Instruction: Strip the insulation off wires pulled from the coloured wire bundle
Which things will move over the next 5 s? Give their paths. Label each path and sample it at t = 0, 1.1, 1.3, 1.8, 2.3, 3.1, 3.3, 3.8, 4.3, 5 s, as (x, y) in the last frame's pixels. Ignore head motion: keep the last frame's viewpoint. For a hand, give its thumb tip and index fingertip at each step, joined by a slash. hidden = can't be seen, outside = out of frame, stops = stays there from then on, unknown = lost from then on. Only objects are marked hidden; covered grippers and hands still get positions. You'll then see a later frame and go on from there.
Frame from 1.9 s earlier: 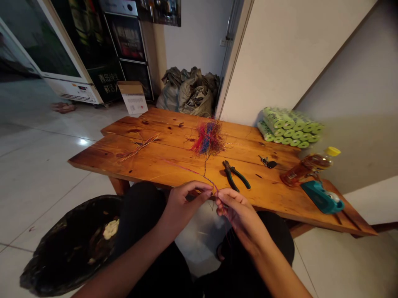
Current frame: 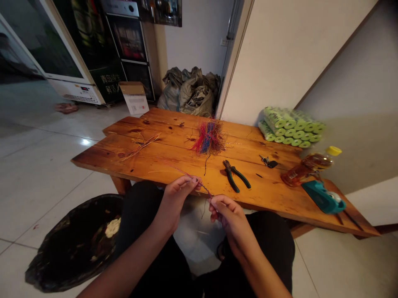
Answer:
twisted strand of coloured wires: (203, 186) (205, 186) (205, 186) (205, 188) (203, 187) (201, 192) (202, 192) (203, 188) (204, 174) (181, 231)
left hand: (198, 179)/(200, 184) (201, 183)/(203, 182) (201, 182)/(201, 181) (201, 187)/(203, 183) (200, 183)/(199, 182) (201, 190)/(205, 185) (200, 189)/(203, 189) (199, 195)/(204, 189) (205, 194)/(209, 201) (186, 215)/(181, 219)
right hand: (213, 200)/(211, 204) (216, 198)/(214, 201) (216, 198)/(215, 200) (215, 198)/(214, 201) (214, 198)/(212, 201) (212, 197)/(209, 201) (212, 198)/(211, 202) (212, 196)/(210, 198) (210, 186)/(208, 184) (194, 228)/(190, 230)

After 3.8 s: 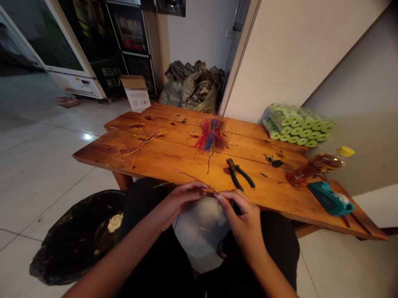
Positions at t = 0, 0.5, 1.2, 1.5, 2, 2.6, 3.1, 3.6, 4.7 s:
twisted strand of coloured wires: (208, 188) (209, 174) (186, 233) (209, 192) (206, 201) (199, 197) (191, 223) (197, 189) (210, 181)
left hand: (204, 196)/(209, 189) (210, 195)/(214, 202) (190, 217)/(185, 221) (206, 203)/(204, 203) (207, 198)/(206, 202) (194, 225)/(194, 228) (194, 191)/(195, 198) (196, 225)/(194, 235) (184, 201)/(183, 206)
right hand: (218, 197)/(215, 199) (215, 186)/(213, 184) (198, 230)/(194, 232) (204, 203)/(206, 205) (210, 204)/(210, 205) (211, 197)/(210, 198) (205, 216)/(206, 217) (211, 193)/(211, 194) (218, 194)/(217, 195)

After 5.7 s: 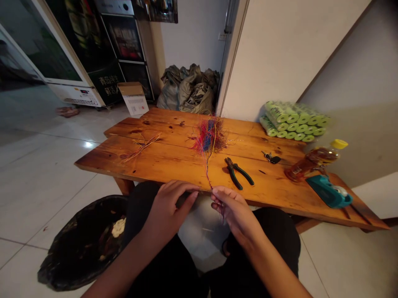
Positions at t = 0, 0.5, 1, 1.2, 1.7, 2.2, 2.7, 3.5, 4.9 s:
twisted strand of coloured wires: (208, 178) (196, 184) (200, 180) (202, 179) (201, 181) (197, 187) (187, 206) (202, 191) (193, 189)
left hand: (197, 193)/(200, 190) (188, 175)/(193, 173) (188, 184)/(208, 200) (196, 199)/(209, 205) (199, 207)/(208, 217) (199, 222)/(202, 230) (198, 177)/(197, 180) (183, 191)/(183, 195) (175, 151)/(174, 154)
right hand: (215, 190)/(213, 193) (207, 194)/(206, 200) (211, 187)/(209, 188) (212, 187)/(211, 187) (213, 191)/(210, 191) (213, 198)/(210, 200) (203, 209)/(202, 212) (215, 195)/(215, 197) (207, 196)/(206, 198)

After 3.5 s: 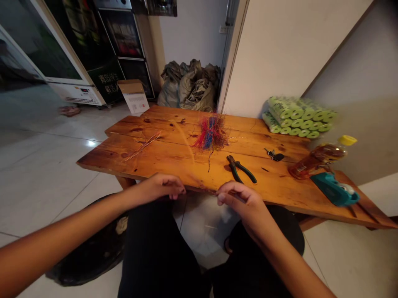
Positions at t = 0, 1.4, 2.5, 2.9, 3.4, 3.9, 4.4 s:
twisted strand of coloured wires: (204, 190) (195, 189) (202, 183) (202, 179) (211, 173) (200, 179) (206, 181)
left hand: (185, 190)/(185, 194) (175, 149)/(175, 153) (160, 216)/(163, 223) (167, 203)/(169, 208) (184, 206)/(187, 201) (200, 193)/(196, 183) (205, 215)/(212, 211)
right hand: (218, 195)/(217, 196) (210, 195)/(208, 197) (214, 190)/(212, 192) (213, 188)/(211, 190) (215, 182)/(213, 184) (205, 190)/(205, 189) (208, 188)/(207, 188)

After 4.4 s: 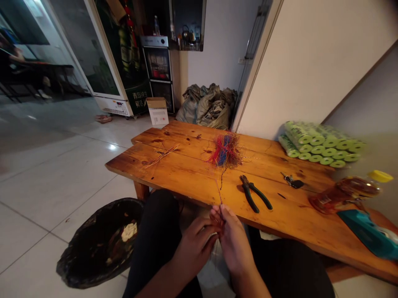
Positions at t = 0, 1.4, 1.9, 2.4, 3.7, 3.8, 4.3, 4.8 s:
twisted strand of coloured wires: (220, 199) (172, 151) hidden hidden hidden hidden hidden hidden
left hand: (217, 235)/(224, 231) (170, 156)/(171, 162) (165, 160)/(161, 157) (166, 159)/(161, 158) (218, 179)/(219, 184) (225, 195)/(226, 200) (214, 180)/(220, 175) (216, 185)/(225, 177)
right hand: (222, 207)/(220, 206) (227, 208)/(222, 202) (227, 209)/(222, 205) (230, 210)/(223, 206) (236, 207)/(229, 205) (238, 200)/(229, 198) (249, 194)/(241, 191) (245, 193)/(239, 191)

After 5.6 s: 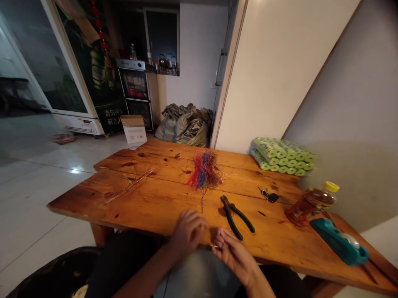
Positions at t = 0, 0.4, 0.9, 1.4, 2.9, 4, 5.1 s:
left hand: (203, 226)/(210, 225) (200, 205)/(201, 194) (222, 259)/(226, 238) (201, 220)/(206, 220) (194, 201)/(196, 195) (214, 254)/(226, 250) (212, 244)/(218, 243)
right hand: (221, 230)/(220, 234) (221, 228)/(221, 233) (223, 224)/(218, 224) (225, 224)/(224, 230) (225, 225)/(224, 232) (218, 228)/(214, 235) (216, 241)/(216, 251)

